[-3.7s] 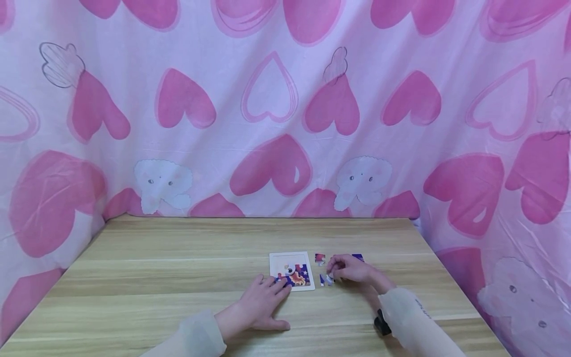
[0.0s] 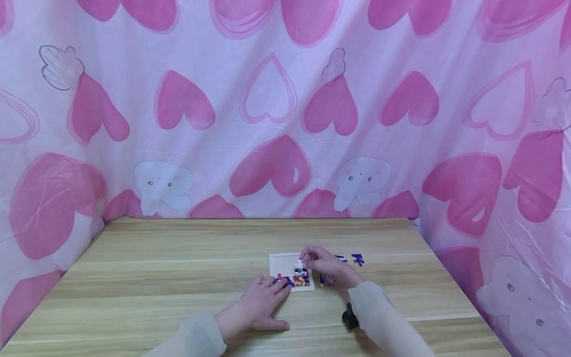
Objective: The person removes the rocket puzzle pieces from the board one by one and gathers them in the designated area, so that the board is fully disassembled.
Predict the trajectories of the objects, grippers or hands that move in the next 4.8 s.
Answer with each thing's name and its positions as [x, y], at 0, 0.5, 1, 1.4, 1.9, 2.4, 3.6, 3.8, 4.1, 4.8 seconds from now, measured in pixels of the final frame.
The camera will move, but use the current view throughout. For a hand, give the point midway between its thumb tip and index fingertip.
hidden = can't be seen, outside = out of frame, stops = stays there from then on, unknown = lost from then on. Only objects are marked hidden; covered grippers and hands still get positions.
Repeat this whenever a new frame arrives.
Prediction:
white puzzle piece with rocket window: [299, 269] [310, 274] [329, 277] [344, 278] stops
right hand: [303, 265] [315, 269] [334, 272] [348, 273] [352, 275] [341, 273] [301, 273] stops

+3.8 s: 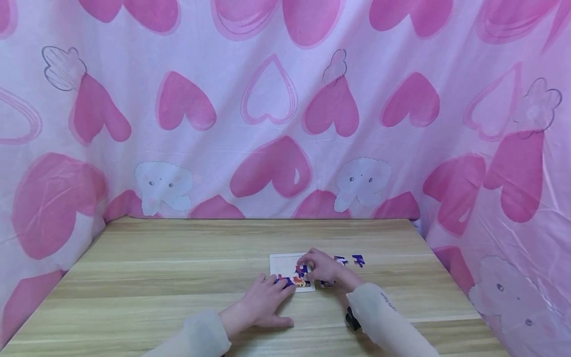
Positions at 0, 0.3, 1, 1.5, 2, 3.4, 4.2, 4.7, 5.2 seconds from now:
purple and pink edge puzzle piece: [302, 271] [302, 271] [301, 270] [302, 271] [302, 270] [327, 270] [351, 275] [363, 277] [364, 279]
right hand: [301, 274] [302, 274] [302, 274] [305, 271] [303, 268] [330, 269] [355, 272] [369, 276] [370, 278]

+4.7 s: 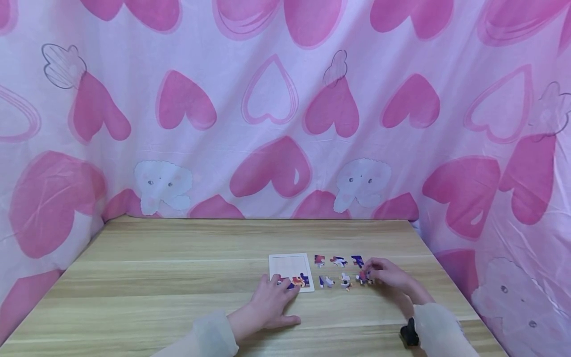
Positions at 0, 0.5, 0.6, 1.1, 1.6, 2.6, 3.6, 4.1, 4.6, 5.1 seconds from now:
right hand: [368, 276] [369, 278] [369, 278] [370, 278] [368, 279] [335, 270] [297, 267] [285, 270] [280, 276] [280, 277]

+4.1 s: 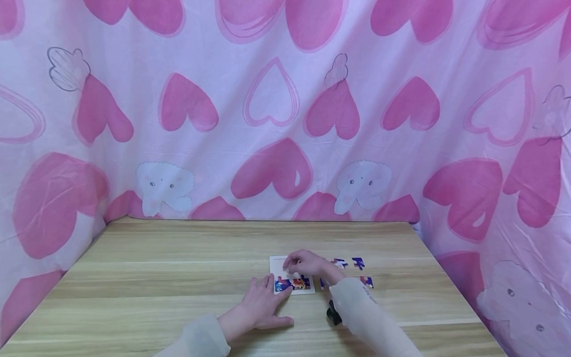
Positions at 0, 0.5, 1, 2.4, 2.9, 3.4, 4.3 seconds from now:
blue corner puzzle piece: [280, 285] [280, 285] [280, 285] [295, 278] [310, 279] [322, 288] [331, 306]
right hand: [286, 272] [280, 277] [281, 279] [296, 271] [314, 273] [324, 281] [333, 298]

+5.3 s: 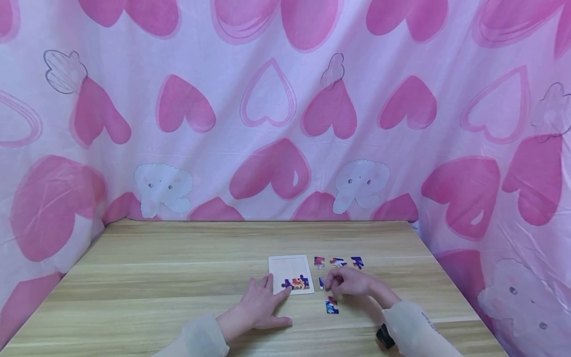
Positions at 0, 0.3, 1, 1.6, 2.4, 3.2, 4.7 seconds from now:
right hand: [330, 294] [319, 288] [306, 283] [303, 284] [299, 283] stops

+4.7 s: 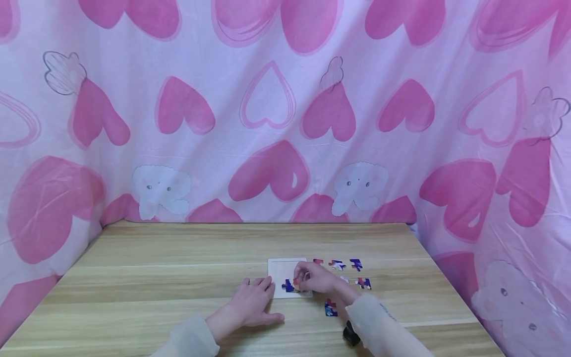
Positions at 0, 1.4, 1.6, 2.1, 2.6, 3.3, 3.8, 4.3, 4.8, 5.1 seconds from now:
purple and orange edge puzzle piece: [291, 286] [329, 291] [334, 295] [347, 303] stops
right hand: [296, 286] [335, 290] [341, 294] [355, 301] [357, 303] [351, 295] [329, 289] [313, 285] [305, 286] [303, 287]

